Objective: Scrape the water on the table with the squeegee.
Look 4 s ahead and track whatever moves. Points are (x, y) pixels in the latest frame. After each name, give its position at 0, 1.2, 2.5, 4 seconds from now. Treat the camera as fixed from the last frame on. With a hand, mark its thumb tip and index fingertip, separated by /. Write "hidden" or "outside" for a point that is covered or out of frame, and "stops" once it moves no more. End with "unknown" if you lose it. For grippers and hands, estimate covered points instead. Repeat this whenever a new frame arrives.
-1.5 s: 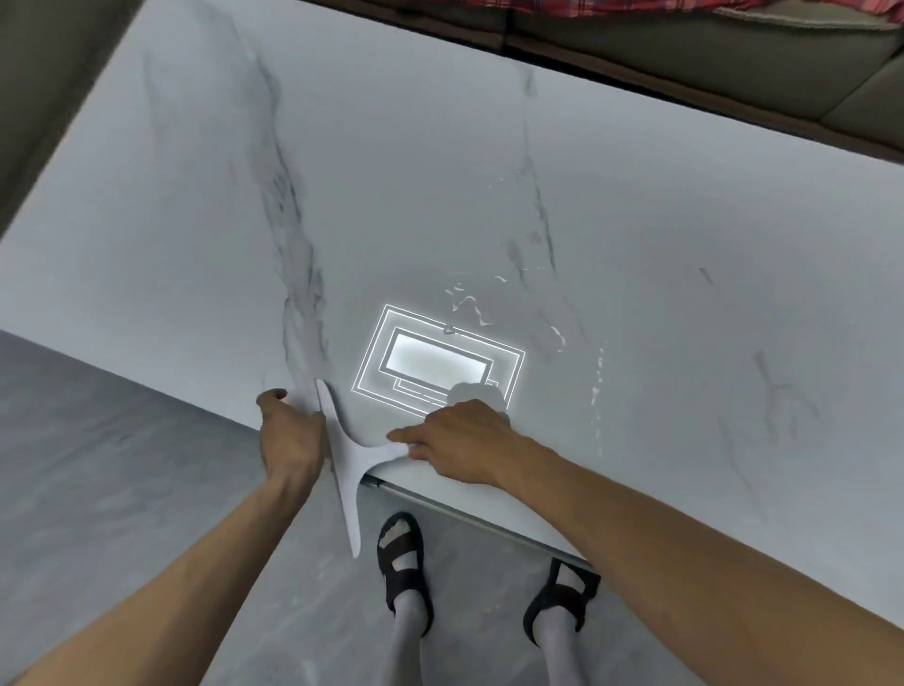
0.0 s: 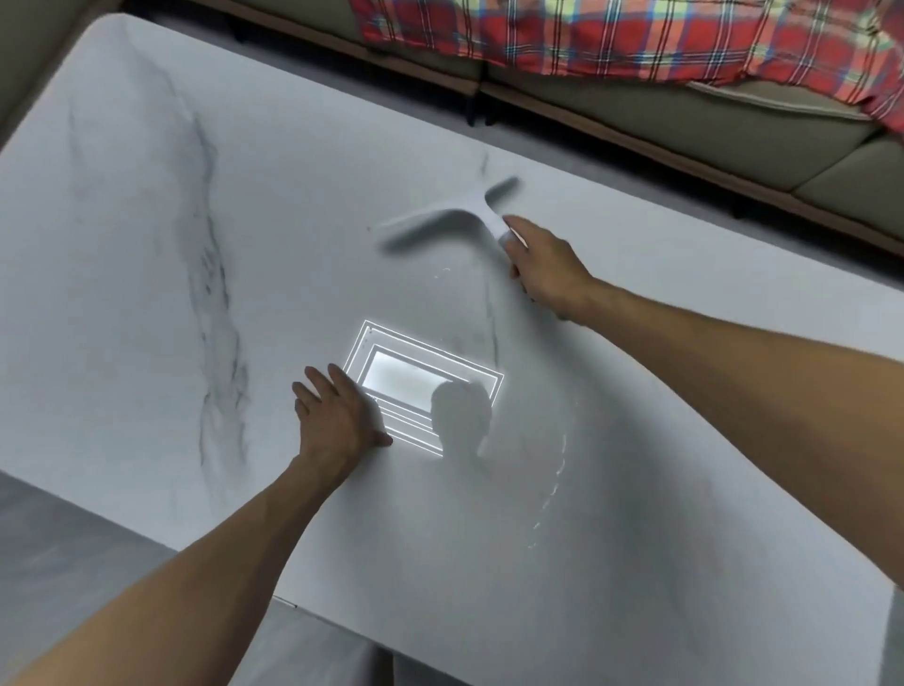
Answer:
white plastic squeegee: (475, 204) (524, 244) (534, 145) (736, 389)
left hand: (392, 437)/(324, 366) (393, 421)/(331, 357) (495, 363)/(444, 282) (521, 372)/(511, 312)
right hand: (508, 232)/(499, 224) (586, 270)/(570, 262) (579, 176)/(565, 178) (768, 446)/(746, 431)

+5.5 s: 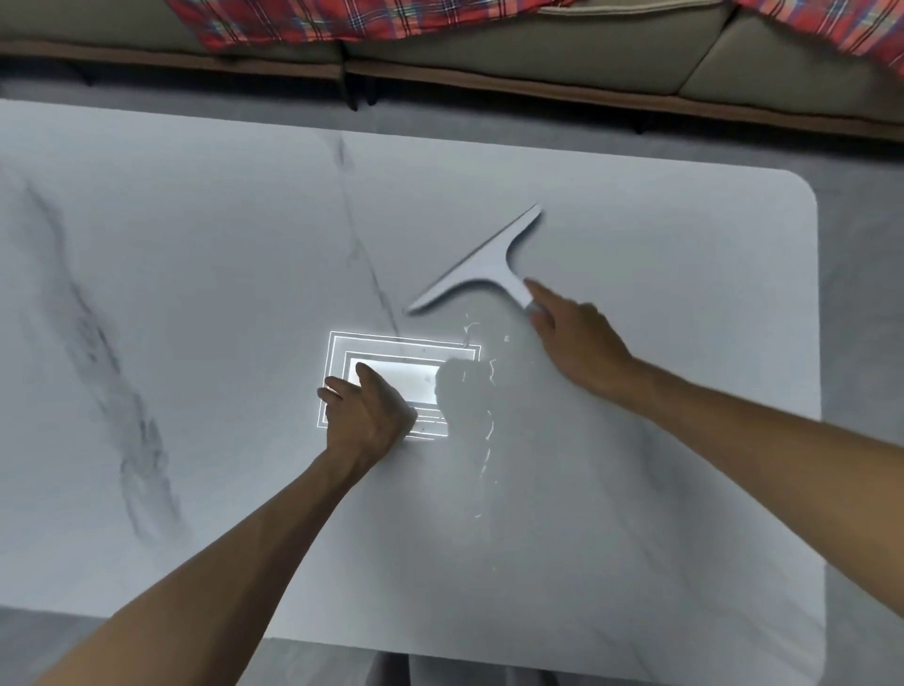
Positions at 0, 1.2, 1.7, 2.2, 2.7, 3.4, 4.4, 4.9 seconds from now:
white plastic squeegee: (492, 265) (429, 339) (610, 453) (379, 657) (597, 566) (332, 647) (628, 544) (587, 640)
left hand: (362, 433)/(365, 422) (385, 461)/(340, 423) (369, 545)/(361, 510) (339, 618)/(338, 585) (439, 633)/(430, 580) (308, 642)/(284, 613) (456, 589)/(447, 566) (498, 659)/(480, 600)
right hand: (546, 316)/(534, 287) (495, 383)/(475, 351) (704, 483)/(668, 455) (452, 647)/(424, 618) (686, 573)/(648, 544) (394, 623)/(370, 602) (707, 579)/(671, 547) (672, 635)/(634, 606)

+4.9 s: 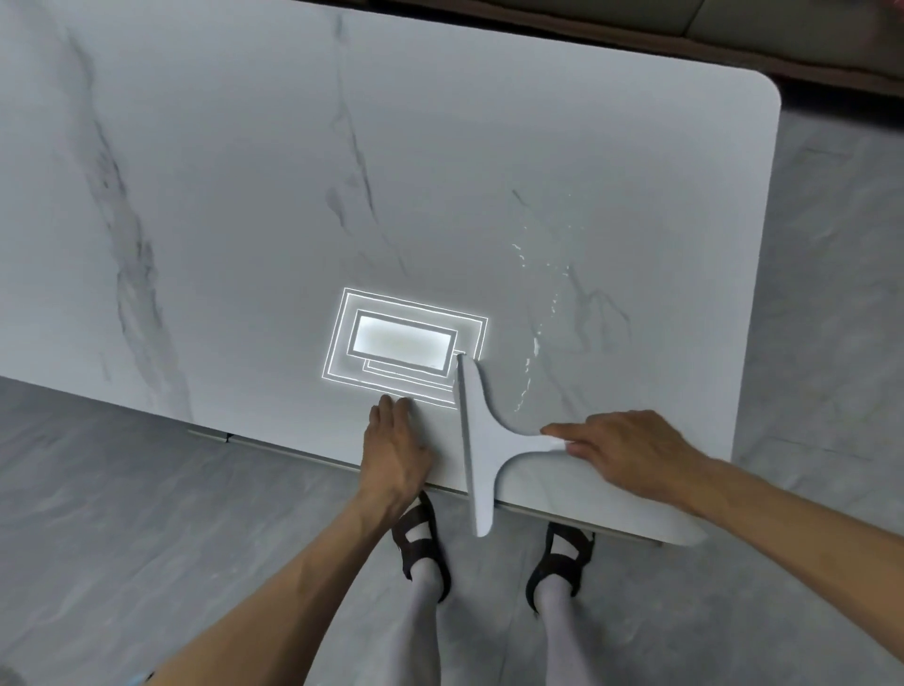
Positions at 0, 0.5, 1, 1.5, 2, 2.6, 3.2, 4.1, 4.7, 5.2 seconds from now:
white plastic squeegee: (493, 444) (572, 432) (622, 439) (595, 441) (512, 398) (361, 444) (596, 282) (558, 108) (592, 15) (670, 137)
left hand: (413, 453)/(407, 411) (448, 442)/(419, 388) (450, 442)/(420, 389) (418, 412)/(414, 391) (357, 430)/(351, 395) (298, 397)/(301, 375) (434, 298)/(436, 294) (489, 293)/(436, 216) (520, 268)/(464, 191) (515, 271)/(472, 187)
right hand: (567, 441)/(540, 423) (642, 431)/(610, 414) (695, 421)/(657, 409) (649, 427)/(617, 418) (579, 385)/(555, 377) (422, 427)/(403, 419) (674, 264)/(645, 262) (619, 140)/(604, 135) (629, 39)/(611, 47) (735, 166)/(718, 145)

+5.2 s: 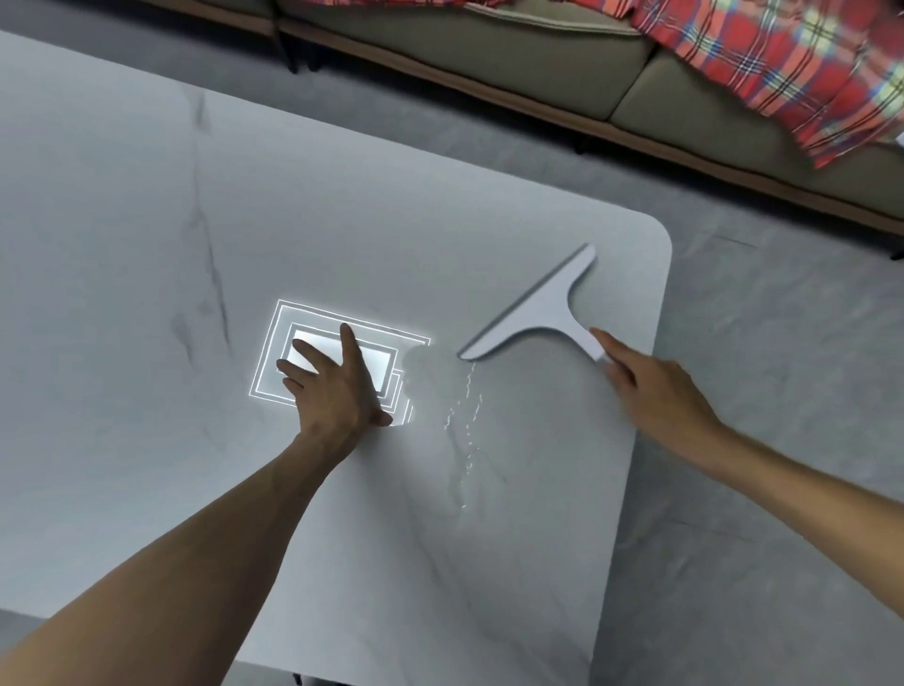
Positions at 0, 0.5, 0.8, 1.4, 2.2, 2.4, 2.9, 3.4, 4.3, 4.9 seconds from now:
white plastic squeegee: (547, 308) (623, 203) (605, 333) (664, 244) (627, 292) (538, 346) (519, 521) (604, 428) (362, 604) (544, 559)
left hand: (389, 419)/(343, 325) (407, 427)/(372, 337) (428, 435)/(402, 355) (424, 431)/(399, 353) (387, 458)/(366, 402) (361, 501)/(348, 452) (361, 569)/(351, 503) (379, 554)/(359, 496) (283, 600)/(277, 560) (355, 610)/(364, 551)
right hand: (605, 358)/(593, 324) (638, 247)/(618, 224) (629, 386)/(626, 346) (671, 289)/(667, 258) (618, 337)/(601, 314) (553, 396)/(541, 358) (556, 573)/(542, 527) (605, 470)/(595, 442) (440, 606)/(411, 579) (627, 590)/(597, 563)

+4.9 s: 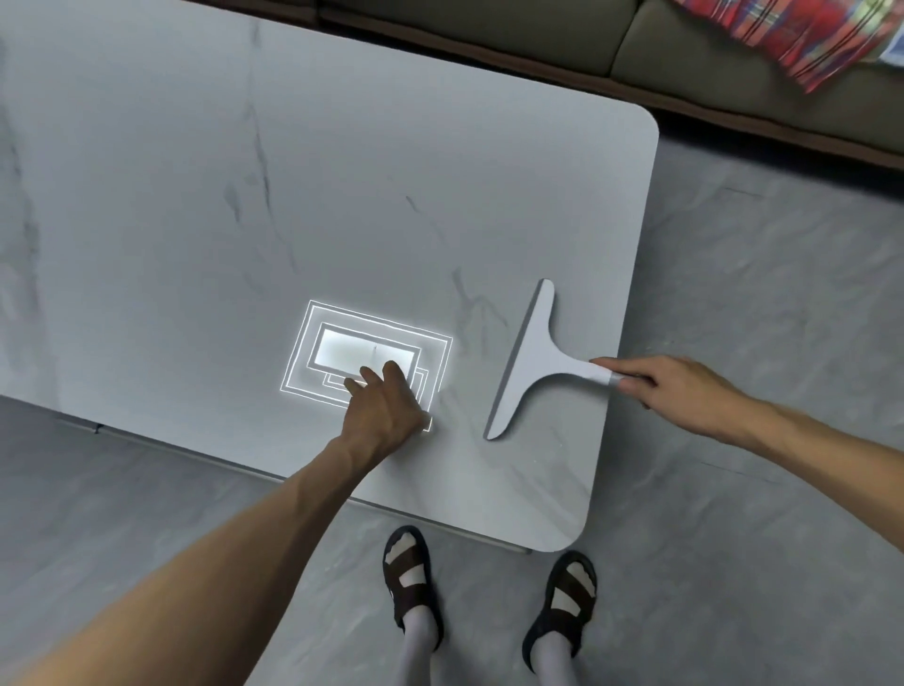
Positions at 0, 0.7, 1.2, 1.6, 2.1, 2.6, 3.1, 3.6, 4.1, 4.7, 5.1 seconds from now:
white plastic squeegee: (540, 358) (413, 449) (487, 450) (322, 425) (519, 379) (423, 482) (575, 450) (648, 426) (550, 463) (494, 408) (597, 372)
left hand: (369, 387)/(379, 362) (374, 434)/(361, 399) (352, 417)/(347, 397) (280, 428)/(268, 400) (389, 424)/(376, 397) (380, 426)/(368, 405) (457, 457)/(446, 417) (469, 453)/(451, 416) (405, 424)/(394, 415) (418, 429)/(404, 390) (461, 393)/(458, 364)
right hand: (615, 372)/(589, 357) (478, 444)/(454, 430) (549, 443)/(520, 424) (383, 405)/(365, 397) (588, 389)/(567, 376) (493, 473)/(468, 456) (653, 439)/(622, 425) (725, 412)/(694, 399) (616, 440)/(582, 429) (549, 386)/(525, 381) (672, 372)/(645, 365)

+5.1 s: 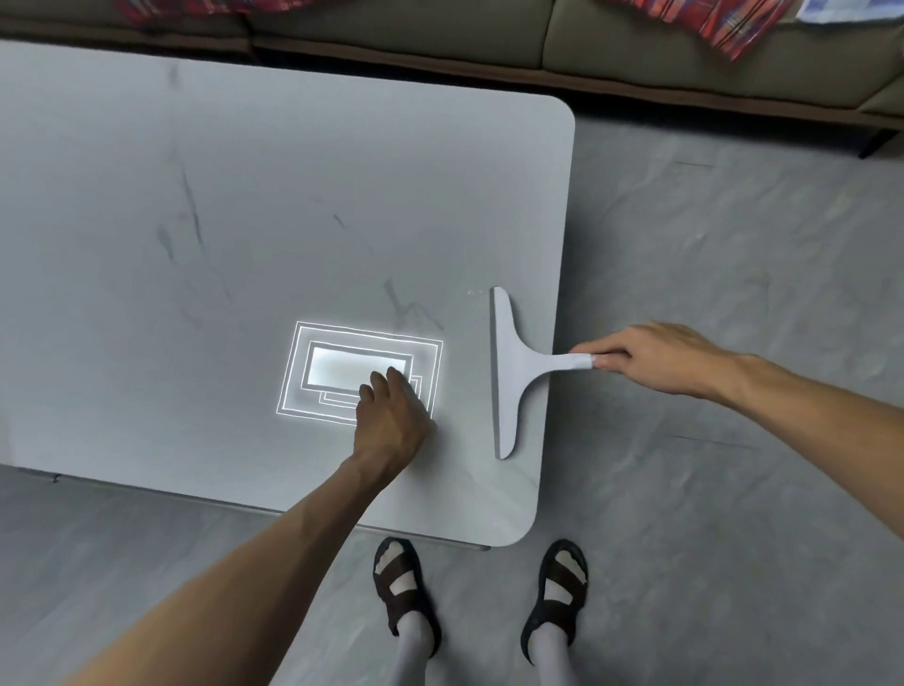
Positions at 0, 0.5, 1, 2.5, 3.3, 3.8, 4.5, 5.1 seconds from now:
white plastic squeegee: (520, 365) (584, 259) (504, 203) (558, 349) (514, 399) (317, 462) (435, 413) (430, 351)
left hand: (391, 402)/(391, 373) (435, 413)/(388, 353) (438, 408)/(383, 355) (397, 439)/(385, 420) (374, 405)/(362, 395) (277, 446)/(274, 424) (319, 420)/(312, 413) (347, 439)/(333, 405)
right hand: (589, 357)/(565, 353) (648, 262)/(626, 264) (530, 239)/(514, 220) (640, 380)/(615, 355) (542, 420)/(529, 433) (371, 447)/(354, 436) (480, 399)/(460, 389) (503, 354)/(485, 346)

